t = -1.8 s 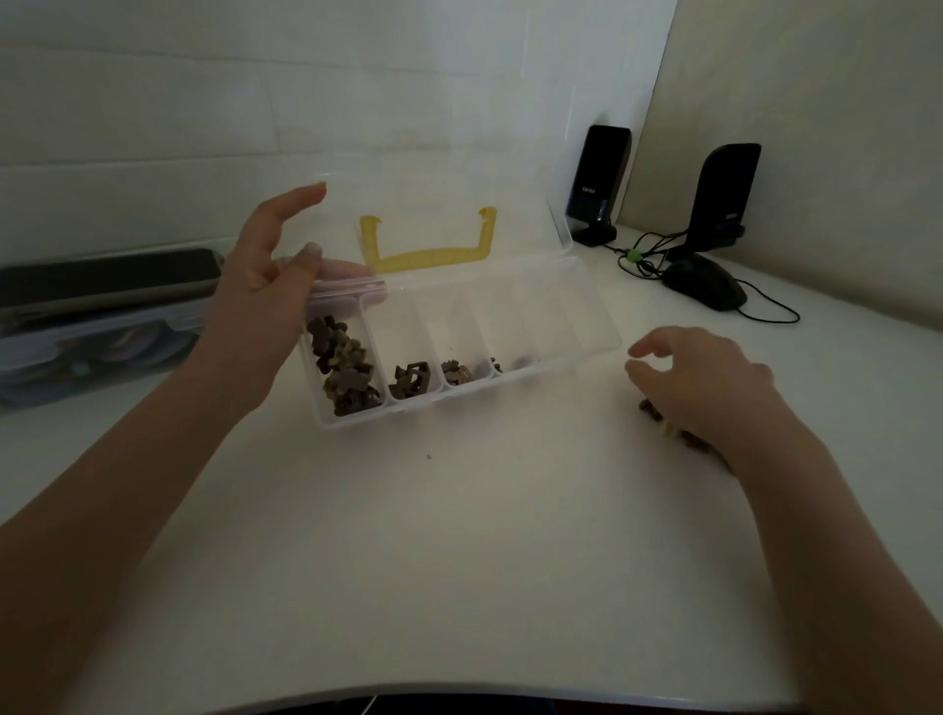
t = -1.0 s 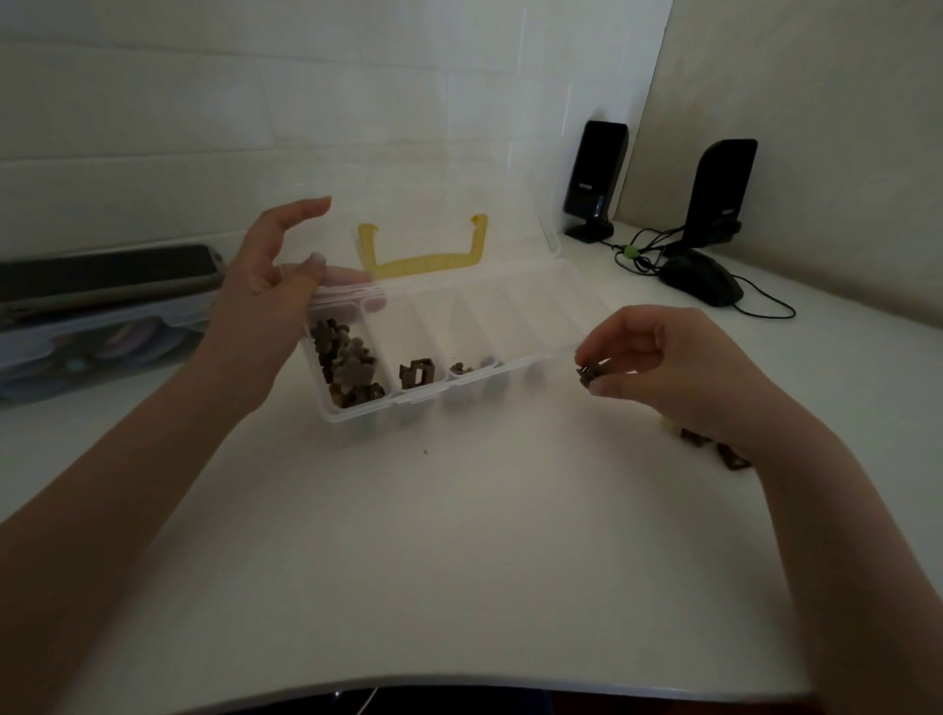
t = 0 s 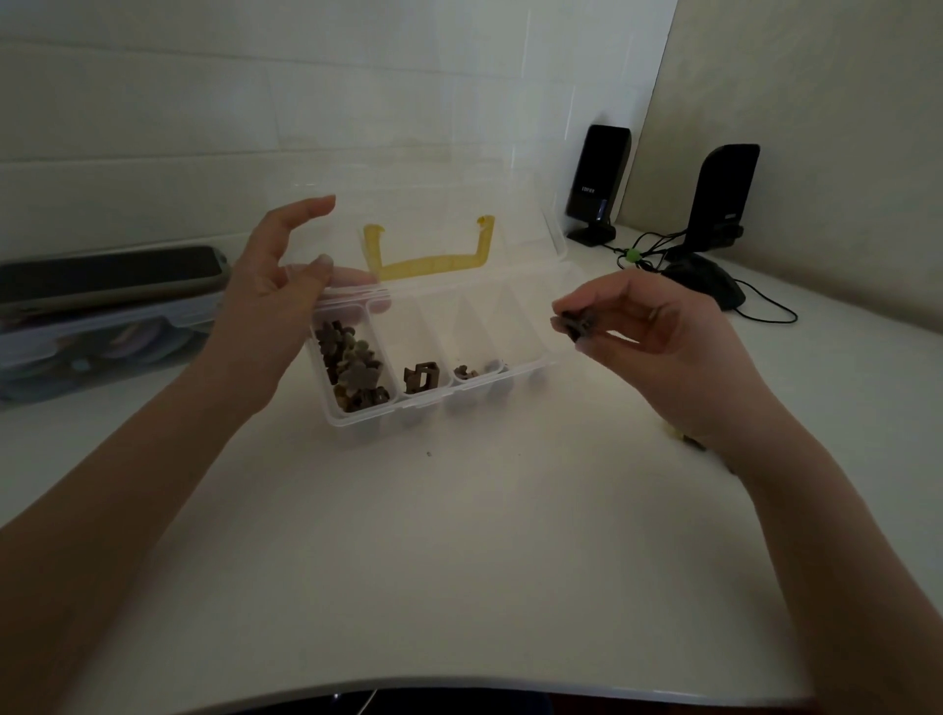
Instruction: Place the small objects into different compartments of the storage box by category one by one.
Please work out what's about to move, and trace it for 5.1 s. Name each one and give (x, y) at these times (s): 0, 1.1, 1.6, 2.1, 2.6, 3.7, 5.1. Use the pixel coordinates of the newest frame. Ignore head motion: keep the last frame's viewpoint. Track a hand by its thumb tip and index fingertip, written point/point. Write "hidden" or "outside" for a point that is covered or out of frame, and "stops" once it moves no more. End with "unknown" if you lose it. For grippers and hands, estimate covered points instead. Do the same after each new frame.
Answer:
small dark brown hair clip: (575, 324) (565, 345) (552, 345) (580, 320) (611, 310) (574, 364) (575, 365)
pale yellow square hair clip: hidden hidden hidden hidden hidden (744, 410) (702, 374)
left hand: (325, 253)/(335, 194) (327, 244)/(332, 169) (332, 244)/(336, 176) (333, 244)/(334, 177) (339, 241)/(344, 169) (334, 241)/(342, 177) (333, 239)/(339, 176)
right hand: (580, 346)/(563, 310) (560, 360)/(550, 334) (555, 348)/(560, 341) (593, 312)/(586, 309) (603, 321)/(610, 298) (753, 373)/(725, 373) (700, 362)/(699, 356)

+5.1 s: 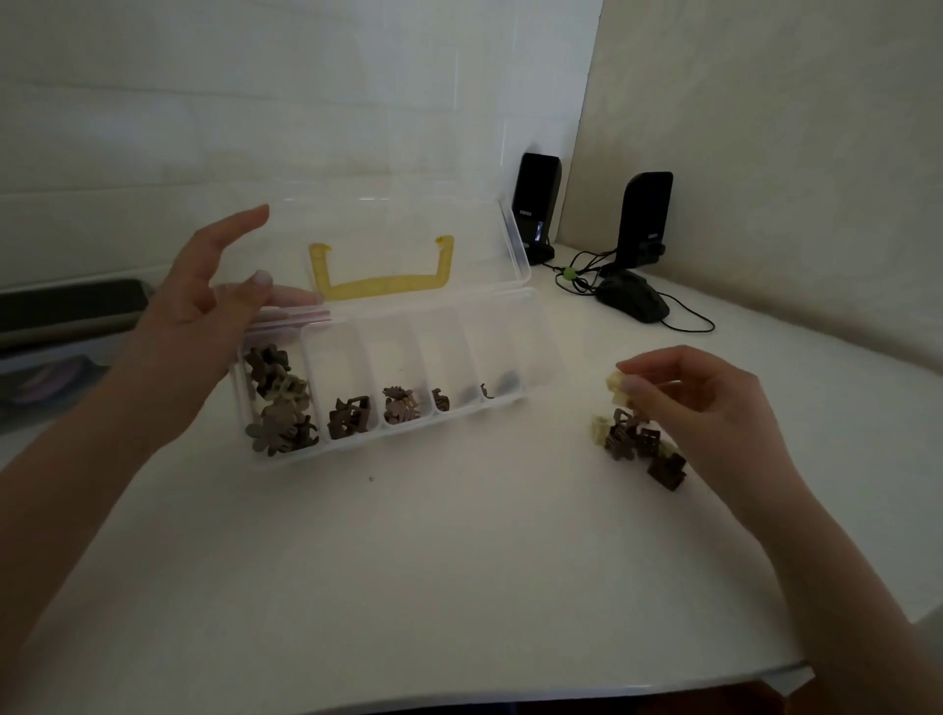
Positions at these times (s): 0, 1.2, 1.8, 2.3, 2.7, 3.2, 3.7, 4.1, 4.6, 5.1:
pale yellow square hair clip: (620, 386) (337, 391) (341, 395) (340, 394) (341, 395) (339, 397) hidden hidden hidden hidden
brown square hair clip: hidden hidden hidden (595, 429) (569, 415) (536, 384) (348, 391) stops
brown square hair clip: hidden hidden hidden hidden hidden (547, 431) (547, 431) (547, 431) (540, 433) (532, 455)
right hand: (618, 375)/(617, 369) (460, 300)/(431, 289) (599, 449)/(611, 394) (623, 433)/(584, 393) (582, 424)/(567, 414) (547, 402)/(536, 368) (462, 361)/(407, 326) (556, 405)/(550, 398) (580, 423)/(539, 426) (522, 417)/(493, 412)

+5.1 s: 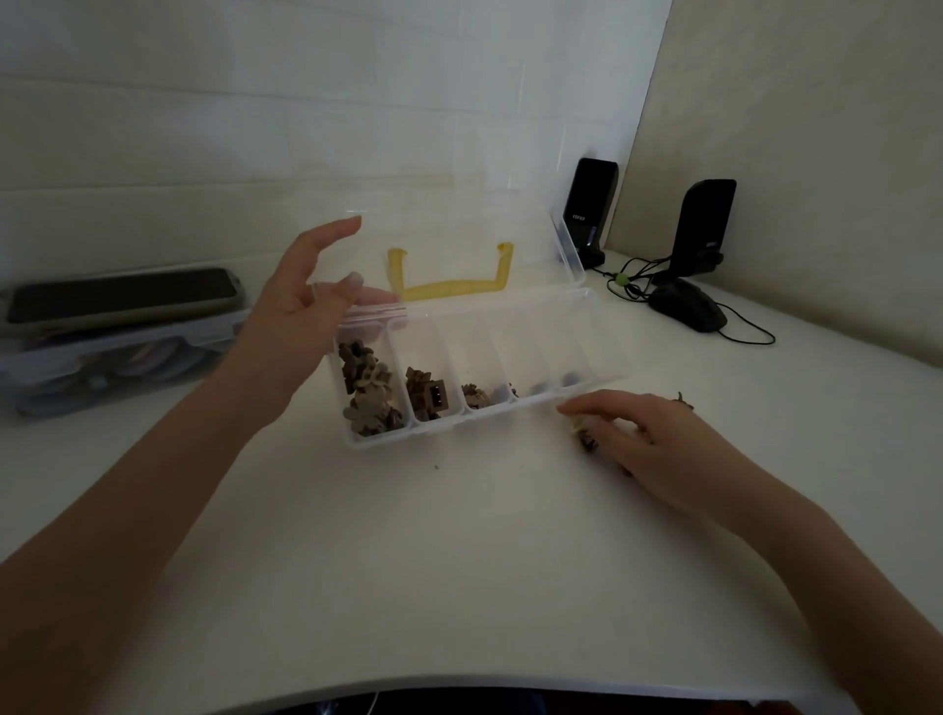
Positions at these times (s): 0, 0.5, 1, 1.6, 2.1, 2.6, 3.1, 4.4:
clear storage box with yellow handle: (470, 345) (461, 342) (442, 340) (424, 339) (432, 339) (453, 343) (465, 347) (462, 349)
small dark brown hair clip: (569, 380) (564, 386) (564, 399) hidden hidden hidden hidden (572, 390)
brown square hair clip: (418, 383) (403, 382) (373, 381) (365, 376) (371, 375) (390, 380) (401, 386) hidden
cream hair clip: (579, 432) (590, 428) (594, 384) (542, 377) (549, 381) hidden hidden hidden
brown square hair clip: (588, 439) (588, 439) (588, 439) (588, 439) (597, 432) (595, 417) (591, 402) (420, 379)
left hand: (358, 271)/(366, 218) (347, 268)/(357, 212) (320, 263)/(335, 202) (304, 260)/(319, 209) (316, 264)/(324, 211) (337, 267)/(346, 214) (349, 273)/(362, 218) (349, 276)/(362, 225)
right hand: (583, 418)/(553, 411) (581, 432)/(583, 423) (598, 400)/(592, 390) (625, 439)/(582, 423) (588, 453)/(584, 425) (591, 442)/(585, 410) (588, 425)/(579, 381) (628, 467)/(615, 430)

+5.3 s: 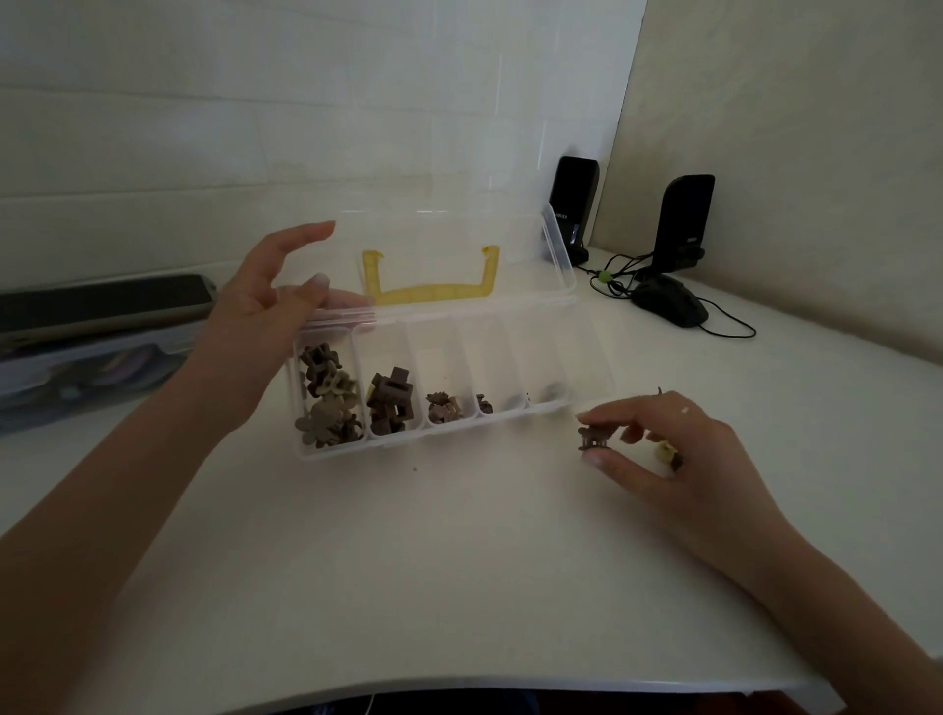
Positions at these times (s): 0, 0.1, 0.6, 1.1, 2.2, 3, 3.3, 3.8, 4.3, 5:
clear storage box with yellow handle: (445, 351) (445, 350) (441, 346) (438, 346) (441, 351) (422, 338) (428, 336) (433, 339) (425, 338) (424, 337)
small dark brown hair clip: (554, 391) (553, 391) hidden hidden (552, 397) hidden hidden hidden (529, 373) (527, 372)
brown square hair clip: (396, 383) (396, 383) hidden hidden (398, 378) (379, 370) stops
brown flower hair clip: (595, 436) (558, 433) (343, 336) (324, 355) (332, 349) (315, 342) stops
small reddish brown hair clip: hidden (655, 401) (655, 401) (655, 401) (637, 399) (558, 415) (548, 327) (543, 341) (506, 374) (506, 371)
cream hair clip: (666, 451) (666, 451) (666, 451) (666, 451) (666, 451) (666, 451) (666, 451) (666, 451) (666, 451) (568, 403)
left hand: (322, 276)/(336, 225) (322, 277)/(336, 225) (320, 281)/(331, 232) (320, 286)/(331, 238) (318, 290)/(331, 245) (295, 266)/(305, 216) (309, 264)/(313, 203) (315, 266)/(322, 211) (305, 267)/(316, 219) (307, 268)/(318, 219)
right hand: (581, 457)/(578, 431) (545, 448)/(540, 431) (335, 345)/(343, 328) (326, 346)/(322, 331) (618, 411)/(641, 370) (549, 434)/(547, 406) (536, 336)/(550, 320) (540, 352)/(550, 341) (588, 340)/(591, 383) (549, 426)/(558, 398)

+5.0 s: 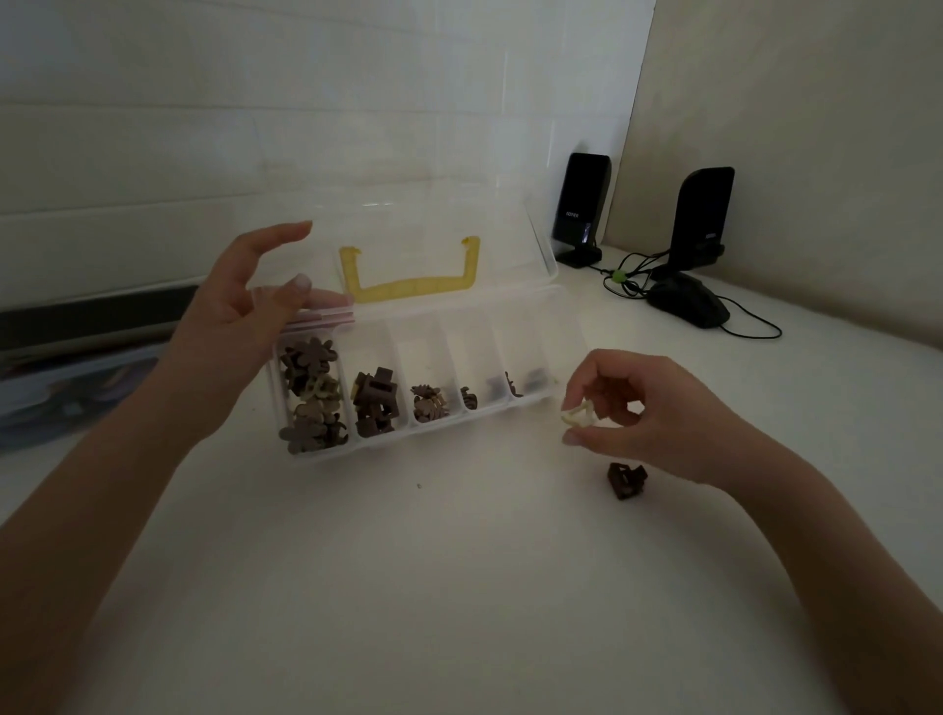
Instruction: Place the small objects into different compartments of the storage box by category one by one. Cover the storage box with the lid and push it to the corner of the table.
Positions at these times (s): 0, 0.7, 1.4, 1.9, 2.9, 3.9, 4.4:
clear storage box with yellow handle: (427, 346) (429, 356) (425, 362) (419, 360) (437, 362) (458, 379) (473, 401)
small dark brown hair clip: (536, 382) hidden hidden hidden hidden (587, 426) (603, 422)
brown square hair clip: (379, 385) (373, 391) (361, 397) (361, 392) (382, 396) (418, 399) (434, 400)
brown flower hair clip: (315, 354) (308, 358) (297, 361) (295, 357) (316, 364) (354, 375) (370, 379)
small reddish brown hair clip: (513, 383) (516, 400) (513, 414) (508, 401) hidden (539, 434) (563, 431)
cream hair clip: (579, 417) (591, 354) (561, 398) (555, 396) hidden hidden hidden
dark brown square hair clip: (626, 481) (626, 481) (626, 481) (626, 481) (372, 324) hidden hidden
left hand: (304, 278)/(315, 227) (292, 275)/(318, 230) (285, 273)/(312, 230) (282, 275)/(308, 233) (302, 285)/(326, 245) (333, 312)/(322, 249) (343, 298)/(273, 280)
right hand: (560, 440)/(569, 410) (582, 365)/(579, 343) (593, 386)/(572, 391) (569, 442)/(665, 445) (350, 341)/(377, 309) (294, 415)/(297, 360) (554, 245)/(551, 233)

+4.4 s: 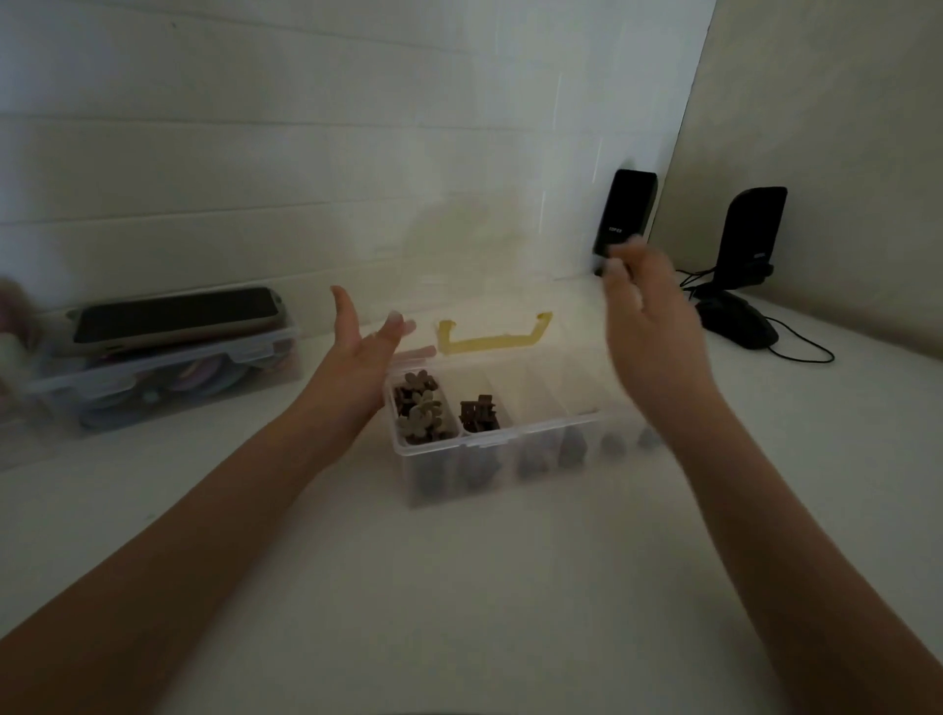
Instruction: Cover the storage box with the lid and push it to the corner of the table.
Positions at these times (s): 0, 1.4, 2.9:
clear storage box with yellow handle: (519, 410) (536, 403) (449, 339)
left hand: (402, 305)/(334, 285) (419, 337)/(438, 339) (405, 364)/(429, 325)
right hand: (611, 262)/(606, 249) (649, 343)/(626, 335) (495, 347)/(523, 282)

